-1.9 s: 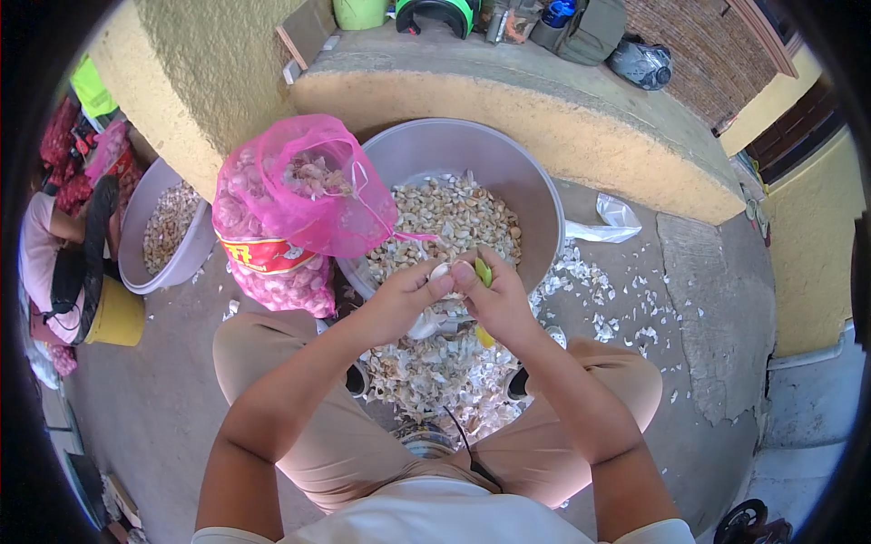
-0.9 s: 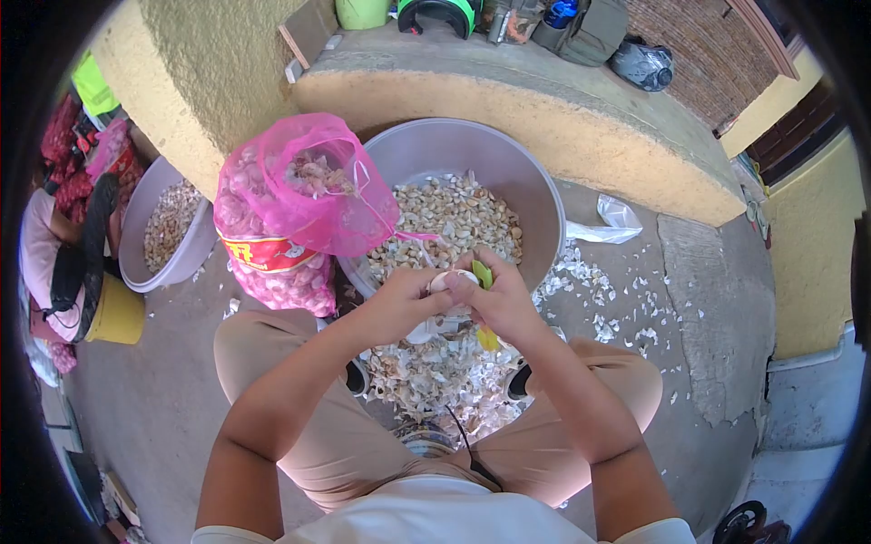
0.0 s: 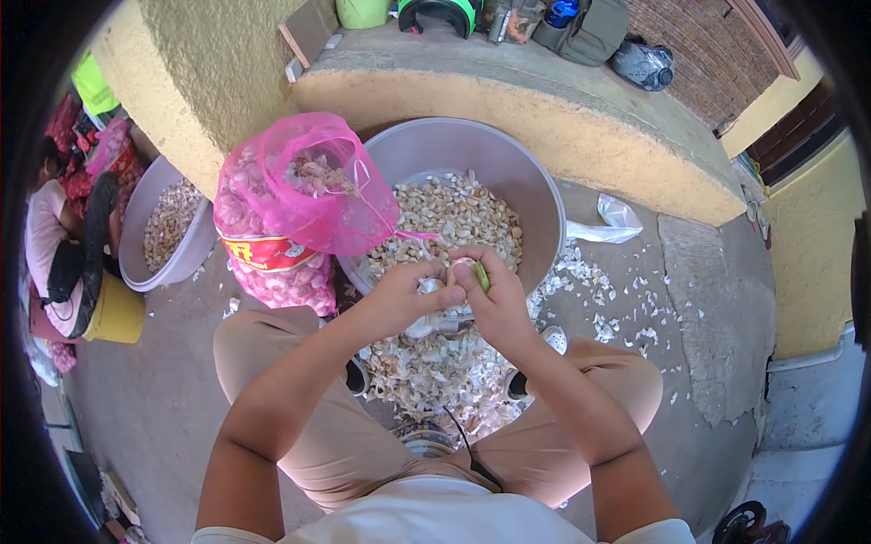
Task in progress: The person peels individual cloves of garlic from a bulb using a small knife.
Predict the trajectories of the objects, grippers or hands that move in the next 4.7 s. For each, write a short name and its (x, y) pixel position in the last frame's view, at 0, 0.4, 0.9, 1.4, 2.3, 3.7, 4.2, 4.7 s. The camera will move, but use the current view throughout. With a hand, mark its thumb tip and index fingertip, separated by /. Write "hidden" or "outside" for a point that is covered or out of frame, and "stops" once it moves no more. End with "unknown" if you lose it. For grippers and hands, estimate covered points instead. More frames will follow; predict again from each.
yellow-green utility knife: (483, 283) (483, 282) (477, 303) (476, 315) (475, 296) (472, 289) (475, 303) (488, 313)
white garlic bulb: (423, 313) (425, 311) (429, 316) (426, 323) (430, 314) (420, 295) (410, 291) (399, 289)
garlic clove: (459, 269) (452, 271) (455, 274) (459, 282) (456, 274) (446, 253) (453, 253) (456, 272)
left hand: (460, 293)/(452, 289) (452, 287)/(450, 277) (450, 270)/(449, 278) (447, 275)/(453, 292) (449, 263)/(459, 271) (420, 231)/(443, 252) (412, 231)/(430, 251) (396, 228)/(413, 252)
right hand: (456, 271)/(457, 257) (459, 268)/(459, 257) (462, 267)/(451, 263) (474, 268)/(452, 270) (449, 283)/(455, 252) (466, 242)/(457, 243) (468, 243)/(447, 246) (471, 259)/(446, 257)

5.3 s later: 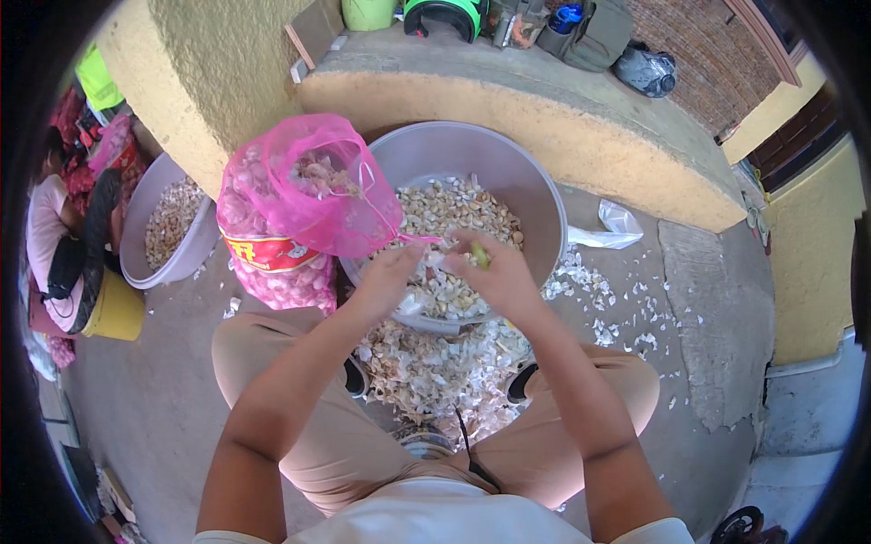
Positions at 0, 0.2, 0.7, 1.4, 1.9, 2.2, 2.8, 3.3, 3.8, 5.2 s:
yellow-green utility knife: (482, 258) (468, 269) (480, 311) (468, 289) (455, 296) (470, 305) stops
white garlic bulb: (411, 299) (416, 303) (411, 294) (416, 310) (416, 324) (420, 321) (410, 310) (416, 306) (418, 298) hidden
left hand: (418, 243)/(433, 258) (424, 243)/(441, 264) (407, 234)/(427, 266) (423, 251)/(436, 267) (429, 256)/(445, 266) (436, 261)/(442, 265) (444, 290)/(435, 266) (447, 279)/(443, 253) (436, 258)/(430, 245) (451, 277)/(441, 275)
right hand: (453, 259)/(458, 236) (443, 272)/(447, 255) (467, 321)/(474, 308) (441, 300)/(447, 288) (423, 307)/(432, 279) (430, 292)/(436, 286) (445, 268)/(441, 269) (448, 263)/(443, 261) (474, 242)/(469, 243) (466, 248)/(462, 261)

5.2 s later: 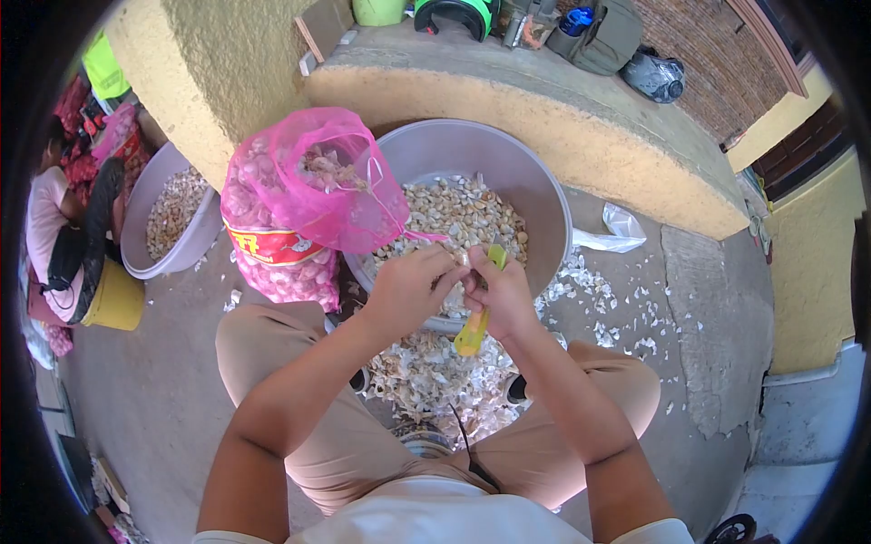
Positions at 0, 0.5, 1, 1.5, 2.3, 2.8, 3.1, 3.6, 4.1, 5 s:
yellow-green utility knife: (480, 302) (504, 289) (487, 318) (476, 268) (481, 290) (480, 288) (476, 297) (473, 302) (478, 304) (492, 294)
white garlic bulb: hidden (421, 303) (409, 291) (430, 269) (461, 238) (468, 235) (463, 245) (466, 241) (472, 248) (465, 240)
left hand: (460, 275)/(450, 273) (446, 260)/(457, 279) (423, 237)/(447, 250) (432, 230)/(452, 244) (443, 228)/(450, 238) (453, 237)/(443, 251) (450, 240)/(448, 256) (443, 219)/(456, 236) (466, 240)/(465, 233) (463, 241)/(450, 251)
right hand: (475, 247)/(471, 260) (470, 242)/(470, 241) (453, 311)/(453, 306) (461, 268)/(458, 242) (458, 246)/(458, 235) (464, 232)/(463, 232) (476, 232)/(466, 248) (484, 232)/(472, 248) (488, 236)/(476, 250) (474, 236)/(471, 260)

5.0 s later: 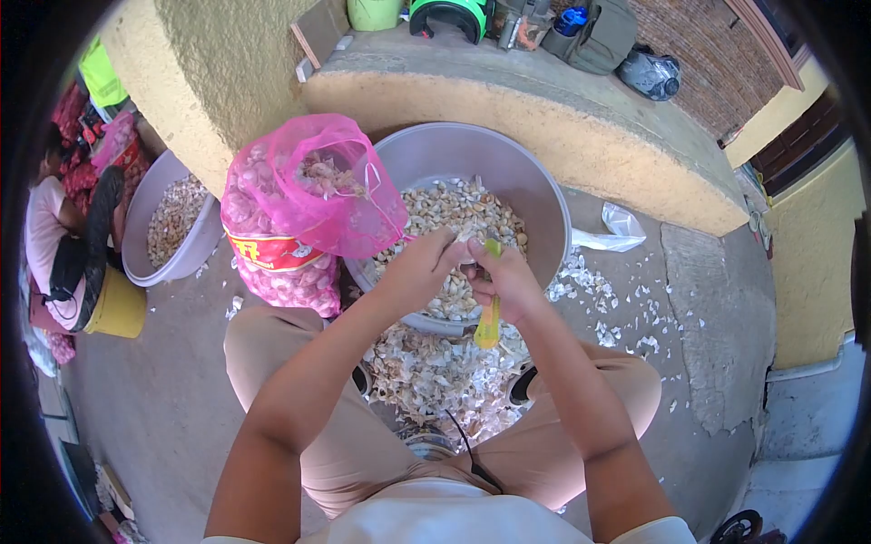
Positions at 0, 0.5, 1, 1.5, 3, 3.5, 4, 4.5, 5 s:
yellow-green utility knife: (490, 296) (493, 298) (496, 272) (479, 285) (481, 294) (492, 287) (493, 291) (480, 286) (488, 293)
white garlic bulb: (463, 243) (466, 250) (469, 245) (464, 243) (459, 251) (454, 253) (445, 249) (449, 246) (456, 248)
left hand: (461, 244)/(448, 254) (458, 239)/(450, 255) (449, 229)/(457, 266) (449, 224)/(454, 263) (447, 229)/(460, 267) (457, 255)/(448, 244) (447, 246)/(443, 232) (450, 250)/(446, 244) (437, 220)/(450, 255)
right hand: (471, 239)/(469, 263) (472, 240)/(467, 254) (458, 255)/(477, 237) (464, 237)/(460, 241) (476, 231)/(465, 259) (458, 248)/(465, 253) (496, 225)/(482, 233) (452, 246)/(449, 239) (466, 244)/(450, 236)

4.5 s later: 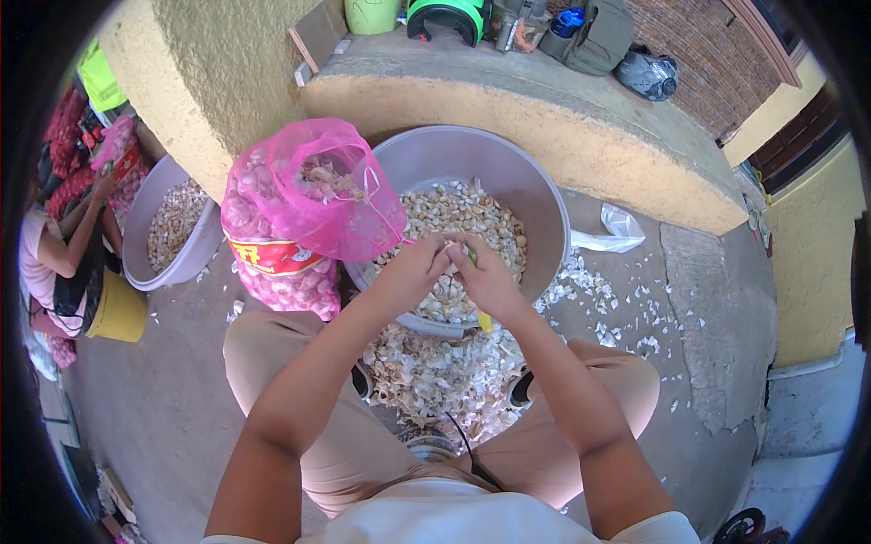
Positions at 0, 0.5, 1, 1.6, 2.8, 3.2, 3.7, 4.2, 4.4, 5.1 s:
yellow-green utility knife: (479, 288) (487, 295) (491, 289) (489, 292) (486, 310) (489, 301) (490, 298) (494, 282) (495, 288) (506, 287)
white garlic bulb: (448, 249) (455, 251) (460, 243) (464, 245) (462, 266) (451, 248) (458, 245) (461, 246) (460, 242) (486, 240)
left hand: (449, 253)/(445, 247) (435, 224)/(449, 258) (455, 242)/(449, 225) (464, 261)/(454, 239) (455, 251)/(448, 261) (439, 222)/(451, 255) (450, 240)/(452, 240) (452, 241)/(460, 241) (451, 234)/(456, 237) (443, 221)/(435, 202)
right hand: (451, 249)/(448, 242) (464, 247)/(449, 239) (471, 242)/(470, 237) (475, 236)/(471, 236) (463, 255)/(460, 268) (465, 250)/(457, 256) (474, 240)/(472, 234) (469, 249)/(471, 241) (474, 242)/(475, 236) (492, 230)/(493, 222)

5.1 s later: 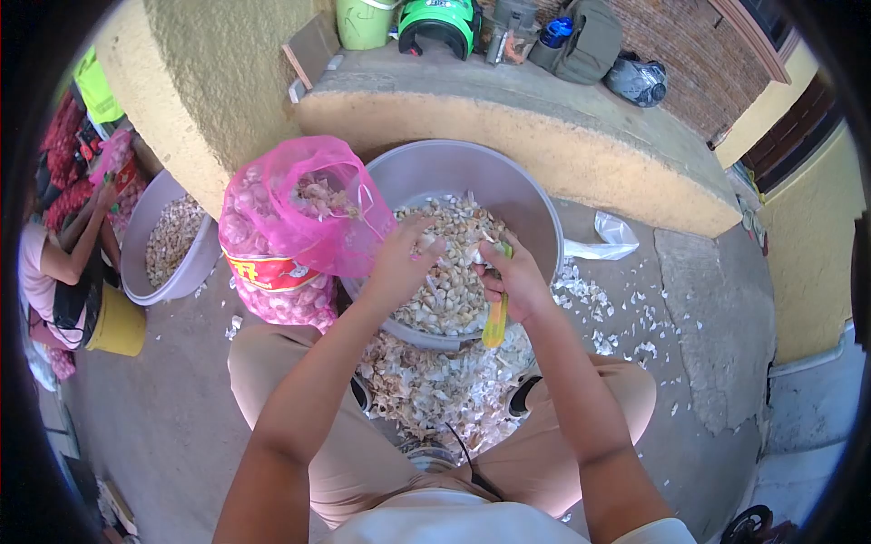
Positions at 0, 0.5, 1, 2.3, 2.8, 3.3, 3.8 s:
yellow-green utility knife: (498, 299) (488, 303) (487, 299) (461, 326) (477, 307) (486, 304) (485, 301)
white garlic bulb: (478, 254) (458, 260) (456, 256) (446, 268) (460, 275) (459, 269) (455, 264)
left hand: (435, 236)/(427, 218) (461, 267)/(458, 269) (449, 246)/(455, 267) (443, 243)/(458, 279) (458, 249)/(464, 278) (458, 262)/(451, 291) (452, 261)/(446, 266)
right hand: (483, 244)/(484, 236) (462, 257)/(458, 252) (455, 267)/(456, 249) (462, 261)/(439, 263) (472, 245)/(456, 259) (468, 266)/(463, 264) (462, 274)/(459, 271)

